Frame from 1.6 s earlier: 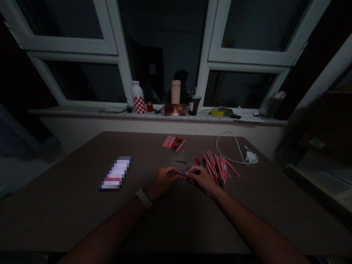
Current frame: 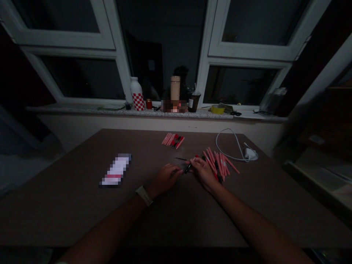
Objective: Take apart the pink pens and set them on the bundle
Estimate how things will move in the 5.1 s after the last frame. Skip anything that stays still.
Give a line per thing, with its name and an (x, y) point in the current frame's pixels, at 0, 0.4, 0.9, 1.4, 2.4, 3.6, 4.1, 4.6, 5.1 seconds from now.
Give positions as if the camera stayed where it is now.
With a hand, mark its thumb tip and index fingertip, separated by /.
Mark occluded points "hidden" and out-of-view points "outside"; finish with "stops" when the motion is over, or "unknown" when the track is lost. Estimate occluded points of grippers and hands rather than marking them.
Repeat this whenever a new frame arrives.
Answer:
left hand: (182, 172)/(182, 173) (175, 167)/(176, 167) (173, 168)/(177, 165) (176, 170)/(177, 169) (175, 168)/(175, 168) (175, 162)/(175, 162) stops
right hand: (191, 161)/(192, 162) (192, 161)/(194, 159) (189, 165)/(188, 163) (188, 167)/(185, 162) (190, 162)/(188, 162) (195, 165)/(190, 163) (194, 166)/(190, 164) stops

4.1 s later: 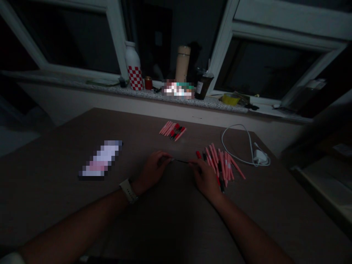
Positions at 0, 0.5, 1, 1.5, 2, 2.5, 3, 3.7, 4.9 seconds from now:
thin dark ink refill: (181, 161) (181, 161) (180, 161) (180, 163) (175, 163) (168, 154) (166, 155) (170, 158) (191, 158)
left hand: (170, 159)/(171, 158) (169, 158)/(170, 157) (168, 157)/(169, 157) (171, 160)/(172, 160) (168, 160)/(168, 160) (158, 148)/(161, 150) (157, 148)/(159, 150) (160, 153)/(161, 155) (171, 169)/(168, 165)
right hand: (192, 166)/(188, 163) (191, 165)/(187, 162) (190, 166)/(186, 163) (187, 166)/(183, 164) (183, 166)/(179, 168) (178, 165)/(179, 161) (179, 166)/(175, 163) (179, 168)/(175, 162) (194, 162)/(188, 157)

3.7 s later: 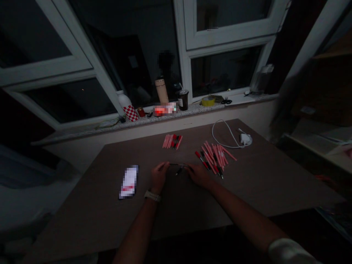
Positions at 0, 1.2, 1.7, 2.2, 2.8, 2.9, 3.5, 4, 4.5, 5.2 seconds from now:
thin dark ink refill: (177, 164) (191, 160) (185, 164) (185, 164) (184, 165) (184, 165) (184, 169) (182, 167) hidden hidden
black pen grip with silver tip: (179, 172) (180, 170) (171, 162) (171, 162) (171, 163) (170, 163) (174, 167) (174, 163) (175, 163) (177, 163)
left hand: (169, 163)/(170, 164) (181, 172)/(178, 170) (168, 162)/(170, 162) (168, 162)/(169, 162) (168, 162)/(169, 162) (168, 162)/(169, 162) (178, 166)/(177, 168) (179, 164)/(179, 165) (180, 165)/(179, 162) (183, 167)/(180, 162)
right hand: (186, 169)/(182, 165) (194, 161)/(189, 159) (188, 168)/(185, 165) (188, 168)/(186, 165) (188, 169)/(185, 166) (187, 169)/(185, 166) (185, 172)/(182, 169) (184, 170)/(182, 170) (184, 167)/(185, 172) (185, 167)/(185, 173)

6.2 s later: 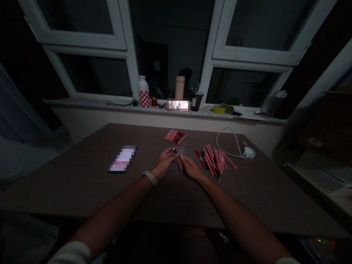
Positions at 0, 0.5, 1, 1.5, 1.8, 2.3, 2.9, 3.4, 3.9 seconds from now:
black pen grip with silver tip: (175, 150) (175, 151) (173, 153) (172, 153) (171, 154) (175, 157) stops

